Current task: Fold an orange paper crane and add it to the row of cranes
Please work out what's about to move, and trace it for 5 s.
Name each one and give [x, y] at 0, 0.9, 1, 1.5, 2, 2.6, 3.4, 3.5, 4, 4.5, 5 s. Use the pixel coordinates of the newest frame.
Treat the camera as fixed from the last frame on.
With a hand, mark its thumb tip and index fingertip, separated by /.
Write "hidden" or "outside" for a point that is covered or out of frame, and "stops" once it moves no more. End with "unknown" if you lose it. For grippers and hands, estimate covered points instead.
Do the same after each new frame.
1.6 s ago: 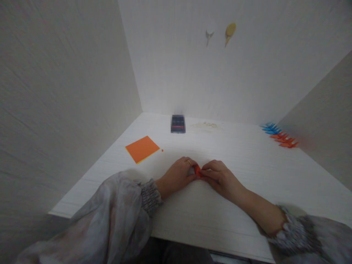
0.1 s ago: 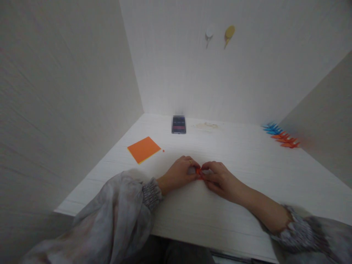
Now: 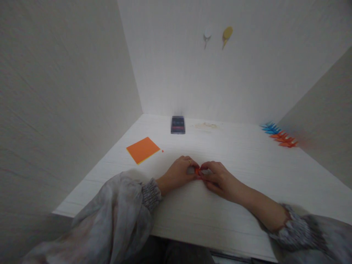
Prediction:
orange folded paper crane: [199, 173] [199, 173] [198, 173] [199, 173] [199, 172] [199, 173] [199, 171] [199, 170] [203, 163] [202, 161] [201, 160]
left hand: [203, 177]/[200, 169] [204, 178]/[201, 169] [203, 177]/[201, 169] [202, 178]/[201, 172] [202, 177]/[201, 173] [201, 176]/[201, 172] [200, 177]/[201, 159] [200, 176]/[199, 158] [201, 166]/[198, 152] [200, 165]/[194, 152] [200, 165]/[195, 154]
right hand: [207, 181]/[199, 181] [208, 185]/[201, 183] [208, 185]/[202, 183] [208, 186]/[200, 182] [208, 184]/[201, 182] [208, 185]/[204, 186] [203, 174]/[204, 177] [202, 174]/[205, 177] [206, 165]/[207, 168] [207, 162]/[206, 164] [204, 162]/[203, 162]

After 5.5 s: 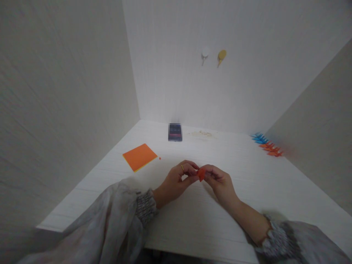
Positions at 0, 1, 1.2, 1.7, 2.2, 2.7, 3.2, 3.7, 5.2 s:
left hand: [198, 177]/[197, 177] [197, 176]/[196, 174] [197, 178]/[194, 175] [197, 176]/[193, 175] [199, 177]/[195, 171] [198, 176]/[194, 170] [197, 180]/[197, 175] [198, 179]/[198, 178] [199, 181]/[195, 176]
right hand: [201, 173]/[200, 173] [201, 175]/[201, 175] [200, 175]/[201, 175] [198, 182]/[200, 180] [202, 178]/[203, 176] [203, 178]/[204, 172] [202, 179]/[201, 177] [205, 180]/[202, 180] [202, 181]/[205, 176]

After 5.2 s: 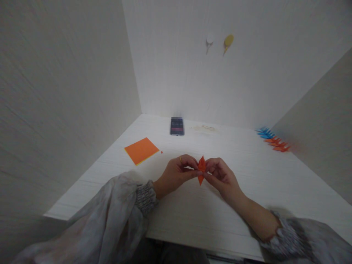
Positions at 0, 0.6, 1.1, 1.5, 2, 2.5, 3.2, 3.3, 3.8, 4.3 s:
left hand: [202, 174]/[197, 169] [201, 173]/[193, 168] [202, 176]/[193, 167] [202, 172]/[194, 162] [201, 170]/[194, 164] [203, 171]/[207, 168] [202, 170]/[201, 159] [202, 170]/[197, 160] [202, 172]/[198, 168] [202, 171]/[197, 165]
right hand: [205, 174]/[208, 169] [205, 172]/[207, 168] [204, 175]/[207, 169] [205, 172]/[210, 164] [205, 172]/[210, 162] [202, 173]/[207, 158] [204, 169]/[205, 163] [203, 169]/[205, 164] [202, 169]/[203, 169] [203, 169]/[204, 168]

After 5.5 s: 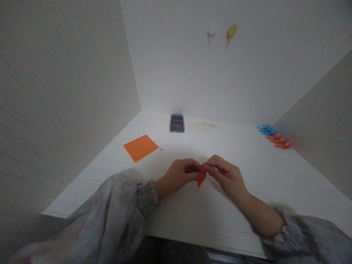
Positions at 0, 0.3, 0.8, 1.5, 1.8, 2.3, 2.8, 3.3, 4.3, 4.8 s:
orange folded paper crane: [202, 176] [202, 176] [202, 178] [201, 178] [200, 178] [200, 173] [202, 172] [203, 173] [201, 171] [200, 169]
left hand: [205, 175]/[203, 172] [205, 176]/[203, 172] [206, 177]/[204, 176] [205, 177]/[205, 178] [204, 178]/[203, 178] [204, 173]/[201, 172] [204, 172]/[202, 167] [203, 178]/[202, 170] [203, 174]/[199, 168] [202, 170]/[197, 166]
right hand: [205, 167]/[203, 170] [205, 170]/[201, 167] [205, 170]/[202, 173] [205, 171]/[203, 175] [206, 169]/[204, 173] [204, 172]/[204, 172] [206, 171]/[204, 170] [208, 174]/[206, 173] [209, 176]/[204, 176] [203, 170]/[202, 170]

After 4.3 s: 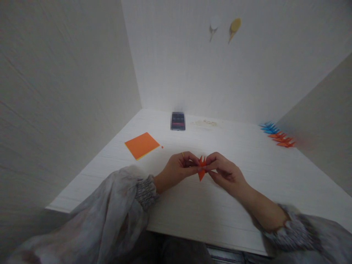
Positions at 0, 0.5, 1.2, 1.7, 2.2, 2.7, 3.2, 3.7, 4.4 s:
orange folded paper crane: [202, 168] [201, 165] [201, 168] [202, 166] [200, 169] [200, 172] [200, 172] [198, 173] [198, 179]
left hand: [203, 170]/[199, 165] [203, 167]/[197, 163] [203, 168]/[194, 161] [204, 169]/[197, 157] [202, 166]/[196, 156] [204, 171]/[197, 161] [205, 170]/[197, 162] stops
right hand: [209, 173]/[204, 172] [203, 167]/[202, 167] [204, 169]/[201, 170] [204, 168]/[204, 170] [205, 168]/[205, 169] [203, 167]/[204, 169] [204, 166]/[204, 170] [205, 167]/[202, 167] [205, 170]/[206, 171]

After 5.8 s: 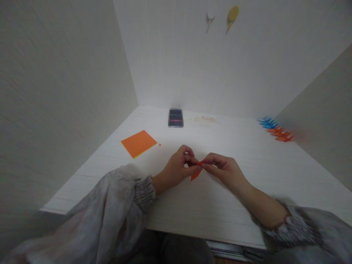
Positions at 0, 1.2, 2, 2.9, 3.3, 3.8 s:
orange folded paper crane: [196, 172] [197, 172] [197, 172] [200, 166] [200, 165] [206, 167]
left hand: [203, 167]/[193, 158] [204, 169]/[195, 158] [205, 168]/[195, 157] [205, 170]/[193, 157] [205, 171]/[193, 157] [204, 164]/[201, 164]
right hand: [202, 165]/[202, 166] [203, 164]/[204, 169] [204, 164]/[204, 168] [204, 161]/[204, 165] [203, 165]/[202, 169] [208, 162]/[209, 165]

